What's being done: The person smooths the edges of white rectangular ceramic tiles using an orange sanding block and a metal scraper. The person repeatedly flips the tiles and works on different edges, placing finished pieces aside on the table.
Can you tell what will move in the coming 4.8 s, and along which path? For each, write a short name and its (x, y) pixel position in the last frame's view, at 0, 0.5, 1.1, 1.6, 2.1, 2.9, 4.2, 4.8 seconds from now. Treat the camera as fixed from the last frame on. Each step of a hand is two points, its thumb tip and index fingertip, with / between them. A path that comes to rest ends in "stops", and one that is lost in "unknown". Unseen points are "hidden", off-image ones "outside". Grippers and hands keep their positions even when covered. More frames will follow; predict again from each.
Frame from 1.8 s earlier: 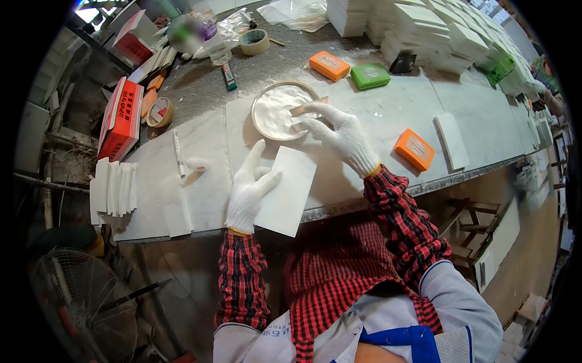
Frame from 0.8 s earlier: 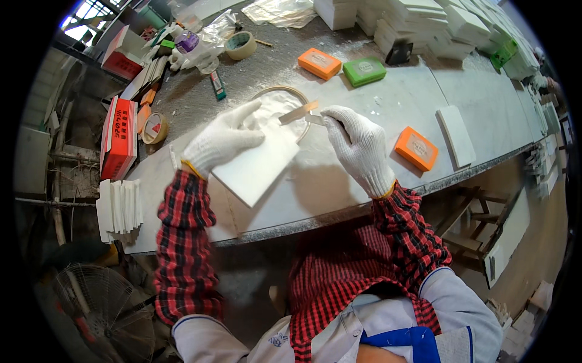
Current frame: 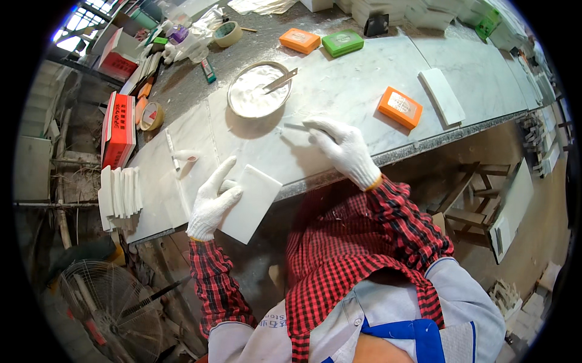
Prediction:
white rectangular tile: (247, 203) (235, 197) (221, 184) (220, 183) (239, 178) (293, 166) (284, 163) (283, 164)
metal scraper blade: (300, 127) (292, 129) (268, 154) (268, 177) (286, 217) (351, 148) (312, 148) (313, 154)
left hand: (240, 192)/(232, 161) (222, 184)/(214, 154) (207, 168)/(199, 136) (204, 165)/(195, 137) (236, 162)/(231, 131) (302, 189)/(303, 138) (310, 191)/(299, 143) (310, 193)/(300, 146)
right hand: (315, 135)/(309, 123) (299, 141)/(292, 129) (281, 162)/(272, 150) (274, 186)/(267, 181) (306, 216)/(294, 211) (371, 146)/(369, 143) (326, 141)/(320, 137) (328, 151)/(326, 148)

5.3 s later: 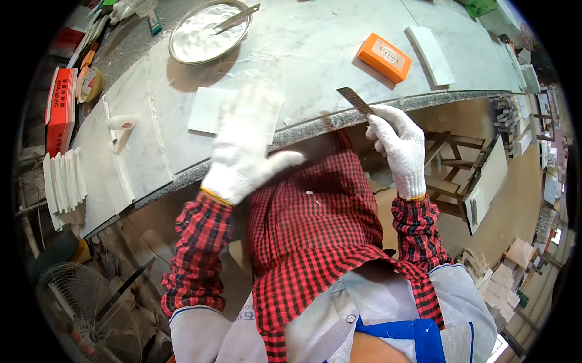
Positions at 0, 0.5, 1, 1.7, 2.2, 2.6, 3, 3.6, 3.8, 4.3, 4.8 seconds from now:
white rectangular tile: (232, 114) (233, 116) (237, 118) (241, 114) (225, 114) (232, 107) (232, 109) (226, 101) (221, 108) (219, 110) (225, 108)
metal scraper blade: (356, 102) (283, 88) (279, 97) (313, 101) (296, 105) (252, 109) (308, 142) (269, 107) (255, 105) (267, 101) (305, 44)
left hand: (299, 159)/(279, 95) (272, 150)/(259, 101) (274, 154)/(260, 96) (236, 91)/(203, 71) (193, 85)/(160, 80) (196, 83)/(164, 73) (190, 89)/(163, 77) (179, 96)/(169, 99) (181, 98)/(162, 92) (172, 105)/(157, 92) (191, 90)/(180, 78)
right hand: (372, 119)/(368, 110) (308, 85)/(301, 74) (299, 95)/(293, 87) (325, 119)/(311, 125) (306, 119)/(296, 124) (267, 96)/(269, 89) (314, 123)/(317, 123) (274, 124)/(264, 105) (264, 125)/(255, 107) (277, 118)/(263, 103) (322, 57)/(305, 41)

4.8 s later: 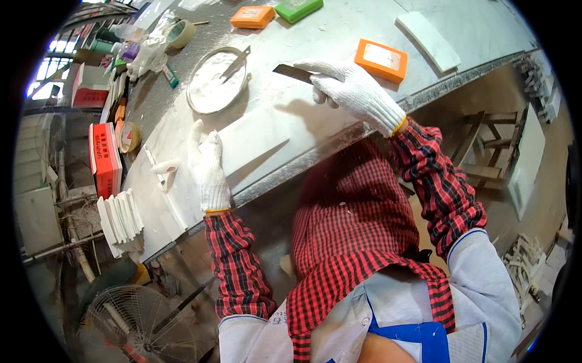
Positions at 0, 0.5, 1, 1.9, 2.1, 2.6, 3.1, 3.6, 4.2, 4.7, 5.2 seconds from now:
white rectangular tile: (249, 142) (269, 154) (369, 129) (385, 122) (392, 122) (394, 124) (392, 133) (390, 148) (393, 145) (355, 114) (400, 192)
metal scraper blade: (294, 74) (233, 88) (232, 79) stops
orange sanding block: (380, 60) (380, 60) (380, 60) (437, 89) (437, 160) (427, 150) (441, 145) (417, 148) (457, 166) (399, 65) (401, 72)
left hand: (213, 134)/(204, 124) (230, 149)/(224, 137) (352, 121)/(330, 79) (377, 135)/(390, 96) (381, 136)/(395, 98) (376, 136)/(395, 101) (374, 141)/(397, 110) (367, 143)/(399, 125) (377, 144)/(403, 117) (357, 136)/(309, 84) (400, 186)/(388, 146)
right hand: (315, 80)/(297, 68) (254, 78)/(233, 73) (394, 142)/(381, 138) (431, 80)/(433, 62) (448, 149)/(450, 134) (429, 136)/(439, 123) (448, 129)/(448, 121) (416, 150)/(412, 124) (454, 155)/(454, 142) (400, 76)/(400, 50) (423, 116)/(382, 105)

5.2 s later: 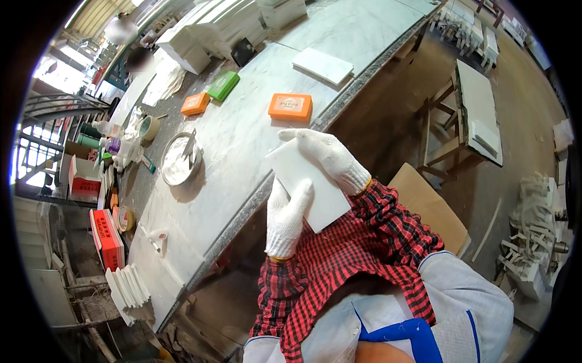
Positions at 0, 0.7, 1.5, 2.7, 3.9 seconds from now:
white rectangular tile: (307, 185) (287, 183) (325, 173) (322, 63) (315, 67)
left hand: (306, 181)/(295, 161) (274, 180)/(274, 165) (252, 186)/(252, 170) (177, 270)/(163, 270) (217, 279)/(177, 277)
right hand: (301, 130)/(280, 137) (327, 186)/(314, 186) (360, 154)/(312, 172) (331, 77)/(341, 52) (317, 182)/(309, 159)

